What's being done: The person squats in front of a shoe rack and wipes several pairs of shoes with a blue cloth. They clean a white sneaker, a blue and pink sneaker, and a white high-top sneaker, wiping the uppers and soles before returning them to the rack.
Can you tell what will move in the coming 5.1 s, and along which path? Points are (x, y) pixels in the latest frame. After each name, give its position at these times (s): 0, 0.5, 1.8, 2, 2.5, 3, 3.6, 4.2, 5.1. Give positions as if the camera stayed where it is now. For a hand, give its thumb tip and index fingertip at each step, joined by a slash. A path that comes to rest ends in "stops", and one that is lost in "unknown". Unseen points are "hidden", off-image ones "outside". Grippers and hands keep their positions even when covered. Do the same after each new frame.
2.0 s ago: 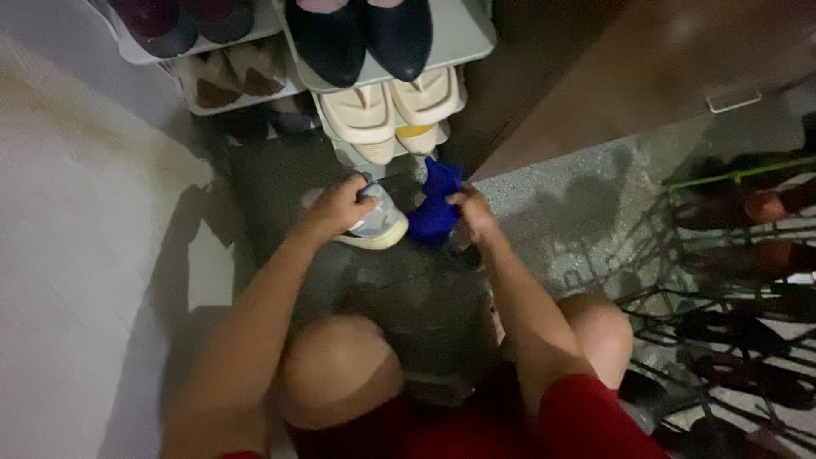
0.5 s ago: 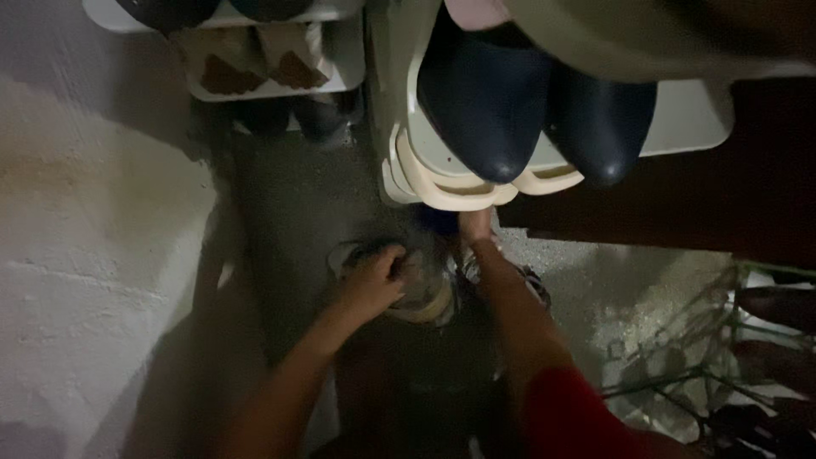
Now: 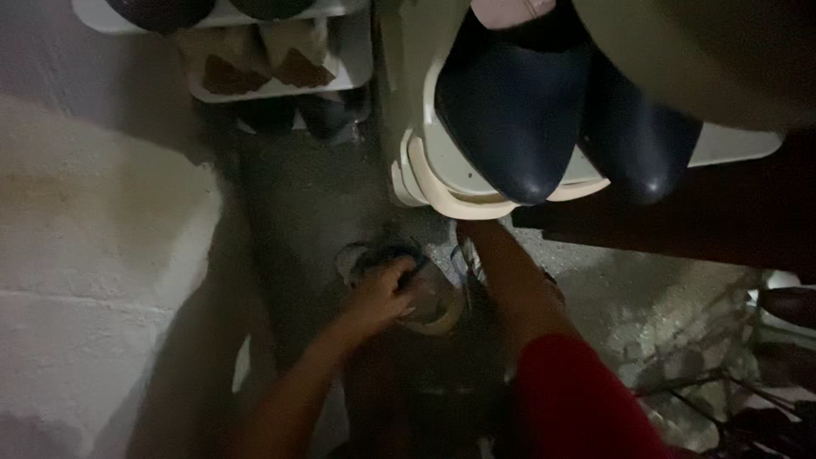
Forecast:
blue cloth: (423, 223) (401, 226) (511, 291) (531, 316) (516, 311) (502, 301) (456, 236) (488, 310) (533, 427)
white and grey sneaker with blue laces: (408, 287) (421, 286) (453, 347) (459, 349) (480, 249) (489, 232) (481, 210) (461, 221) (461, 221)
white and grey sneaker with blue laces: (474, 265) (474, 265) (474, 265) (474, 265) (474, 265) (474, 265) (474, 265) (474, 265) (484, 364)
left hand: (419, 292)/(414, 270) (419, 278)/(409, 261) (416, 358)/(438, 345) (405, 359)/(426, 346) (370, 256)/(400, 238) (407, 269)/(417, 250) (411, 285)/(410, 273) (404, 284)/(406, 267) (485, 404)/(492, 328)
right hand: (448, 158)/(444, 148) (441, 219)/(433, 211) (511, 238)/(525, 223) (508, 275)/(508, 278) (537, 272)/(526, 269) (533, 271)/(525, 268) (469, 221)/(487, 211) (493, 284)/(503, 275) (504, 394)/(501, 354)

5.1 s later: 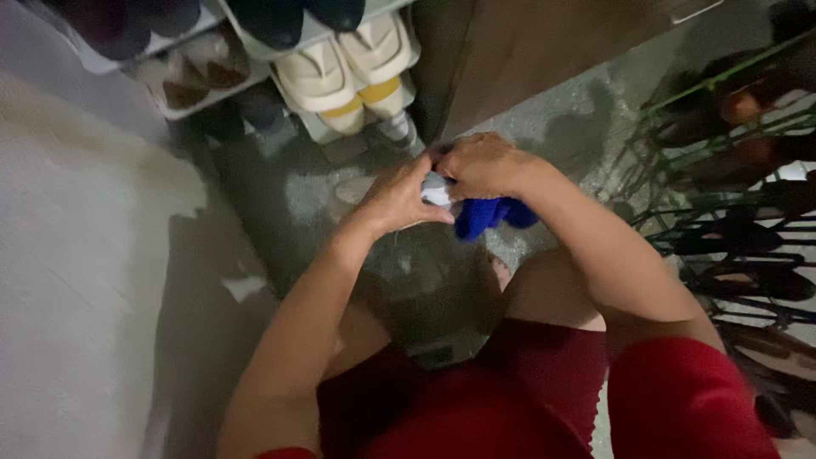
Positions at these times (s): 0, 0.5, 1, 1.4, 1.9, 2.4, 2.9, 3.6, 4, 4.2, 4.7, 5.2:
blue cloth: (488, 215) (479, 110) (419, 87) (429, 117) (475, 128) (574, 103) (470, 143) (509, 126) (417, 133) (464, 151) (430, 152) (426, 159)
white and grey sneaker with blue laces: (436, 191) (422, 190) (420, 191) (420, 208) (446, 198) (448, 164) (435, 173) (437, 165) (419, 202) (435, 181) (417, 206) (408, 197)
left hand: (448, 216)/(431, 167) (416, 141)/(417, 130) (396, 127)/(413, 130) (403, 143)/(414, 144) (454, 181)/(444, 181) (422, 141)/(441, 138) (435, 153)/(447, 157) (363, 141)/(419, 142) (368, 142)/(412, 141) (422, 159)/(418, 164) (389, 143)/(404, 140) (370, 130)/(408, 140)
right hand: (456, 200)/(445, 179) (534, 90)/(529, 84) (449, 77)/(445, 56) (468, 103)/(455, 84) (510, 90)/(503, 98) (602, 104)/(613, 70) (470, 111)/(475, 104) (538, 84)/(541, 78) (427, 160)/(428, 137) (453, 129)/(455, 124) (434, 175)/(438, 158) (427, 182)/(431, 169)

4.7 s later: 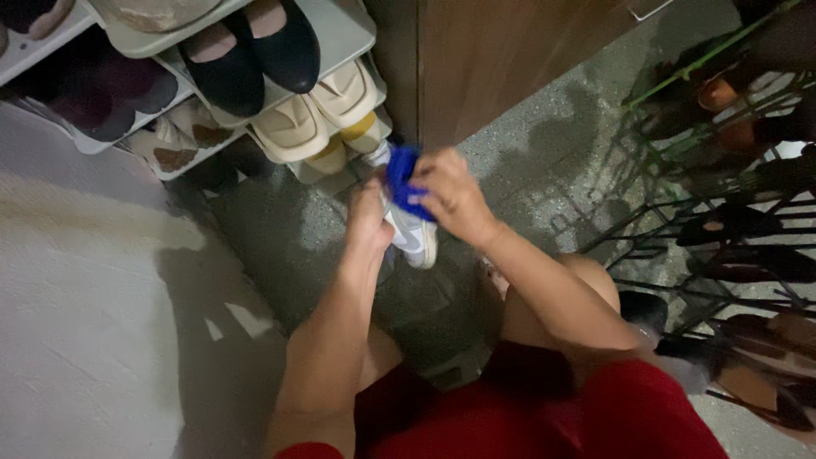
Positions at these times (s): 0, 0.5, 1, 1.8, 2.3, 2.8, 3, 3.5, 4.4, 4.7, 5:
blue cloth: (405, 181) (404, 187) (467, 174) (504, 108) (524, 111) (382, 233) (372, 142) (402, 137) (399, 117) (410, 218) (385, 147)
white and grey sneaker with blue laces: (411, 229) (399, 222) (426, 196) (449, 173) (404, 161) (365, 131) (382, 151) (343, 138) (384, 163) (356, 128) (357, 123)
left hand: (375, 174)/(389, 168) (353, 165)/(392, 169) (403, 196)/(408, 197) (388, 208)/(428, 202) (386, 190)/(399, 171) (334, 176)/(364, 159) (358, 180)/(377, 164) (347, 174)/(347, 156) (363, 184)/(366, 169) (350, 181)/(348, 161) (336, 179)/(357, 154)
right hand: (412, 202)/(414, 185) (408, 209)/(410, 196) (462, 149)/(461, 144) (501, 137)/(491, 116) (577, 106)/(546, 91) (396, 251)/(392, 245) (386, 155)/(387, 144) (420, 157)/(418, 133) (407, 159)/(410, 144) (422, 237)/(419, 223) (380, 193)/(369, 177)

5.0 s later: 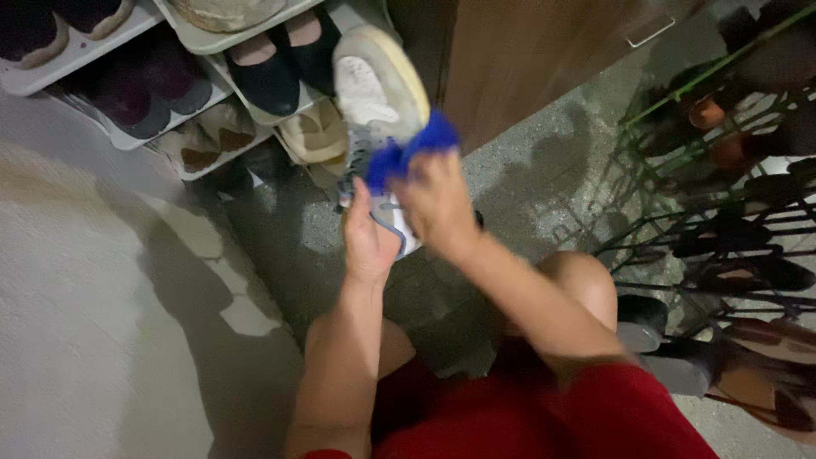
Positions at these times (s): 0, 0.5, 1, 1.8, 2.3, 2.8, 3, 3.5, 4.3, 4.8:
blue cloth: (408, 153) (393, 202) (408, 185) (448, 109) (426, 116) (414, 92) (463, 108) (441, 112) (438, 100) (440, 112)
white and grey sneaker with blue laces: (380, 130) (371, 139) (400, 148) (425, 182) (411, 172) (406, 174) (412, 168) (400, 137) (401, 169) (390, 180)
left hand: (358, 183)/(378, 160) (332, 179)/(363, 151) (364, 189)/(391, 172) (408, 212)/(411, 193) (411, 216)/(418, 209) (415, 208)/(419, 198) (410, 212)/(417, 198) (345, 193)/(392, 163) (423, 202)/(420, 184) (425, 197)/(413, 183)
right hand: (400, 197)/(391, 181) (399, 229)/(397, 215) (408, 211)/(404, 201) (454, 121)/(460, 102) (431, 143)/(426, 132) (435, 107)/(429, 92) (470, 112)/(473, 100) (448, 114)/(451, 94) (445, 130)/(448, 113) (448, 114)/(449, 94)

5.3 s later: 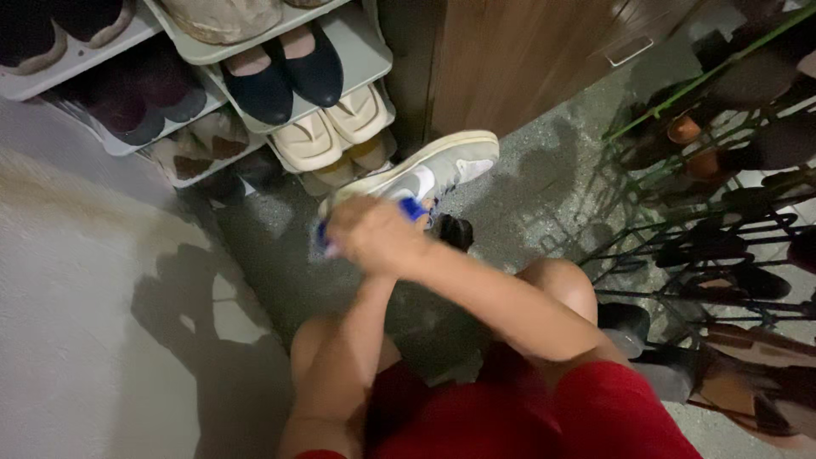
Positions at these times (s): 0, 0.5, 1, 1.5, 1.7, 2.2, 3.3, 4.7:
blue cloth: (405, 210) (437, 178) (363, 190) (413, 190) (357, 185) (365, 200) (426, 142) (472, 117)
white and grey sneaker with blue laces: (414, 181) (413, 199) (417, 208) (437, 190) (414, 200) (405, 190) (391, 202) (405, 195)
left hand: (417, 209)/(415, 199) (430, 218)/(415, 200) (438, 212)/(431, 194) (434, 223)/(425, 194) (433, 225)/(426, 206) (433, 219)/(428, 214) (421, 215)/(416, 205) (373, 196)/(375, 184)
right hand: (342, 242)/(339, 233) (370, 208)/(363, 198) (363, 214)/(362, 196) (336, 232)/(335, 217) (376, 192)/(376, 183) (383, 214)/(380, 205) (445, 163)/(444, 151) (478, 134)/(483, 113)

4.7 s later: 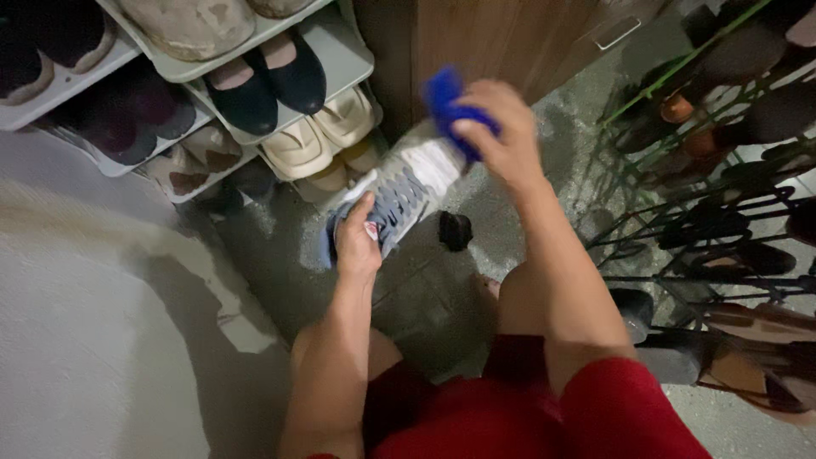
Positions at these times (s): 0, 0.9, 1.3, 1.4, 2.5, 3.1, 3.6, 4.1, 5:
blue cloth: (455, 112) (428, 168) (481, 137) (502, 144) (442, 135) (486, 137) (458, 153) (445, 211) (405, 271)
white and grey sneaker with blue laces: (398, 194) (406, 216) (404, 205) (410, 203) (396, 204) (383, 191) (356, 217) (378, 164) (339, 174)
left hand: (365, 197)/(367, 185) (376, 213)/(381, 204) (369, 202)/(370, 188) (373, 204)/(374, 189) (357, 203)/(365, 192) (342, 203)/(347, 187) (366, 230)/(373, 215) (333, 193)/(355, 174) (315, 199)/(338, 175)
right hand: (463, 128)/(467, 107) (421, 165)/(418, 153) (489, 149)/(497, 140) (494, 166)/(506, 160) (447, 143)/(449, 124) (500, 139)/(492, 109) (386, 189)/(382, 166) (453, 194)/(450, 181) (416, 243)/(417, 238)

